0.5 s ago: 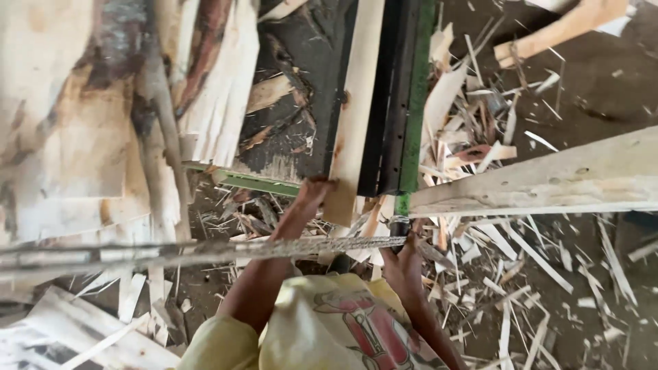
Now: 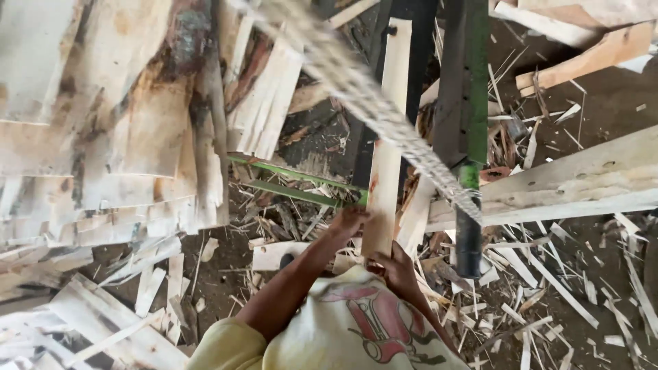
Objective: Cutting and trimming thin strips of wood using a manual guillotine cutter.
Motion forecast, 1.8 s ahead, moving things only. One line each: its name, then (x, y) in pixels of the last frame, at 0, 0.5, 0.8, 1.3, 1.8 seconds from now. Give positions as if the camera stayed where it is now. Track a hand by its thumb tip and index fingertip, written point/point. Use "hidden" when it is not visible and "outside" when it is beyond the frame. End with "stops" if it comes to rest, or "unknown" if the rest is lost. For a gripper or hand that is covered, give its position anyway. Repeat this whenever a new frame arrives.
long pale wood strip: (388, 144) (310, 131) (285, 134) (250, 151) (40, 88)
left hand: (370, 214)/(372, 214) (295, 116)/(301, 129) (267, 124)/(277, 133) (198, 118)/(209, 124) outside
right hand: (377, 256)/(376, 245) (362, 276)/(362, 271) (358, 275)/(356, 264) (365, 262)/(367, 254) (211, 151)/(228, 125)

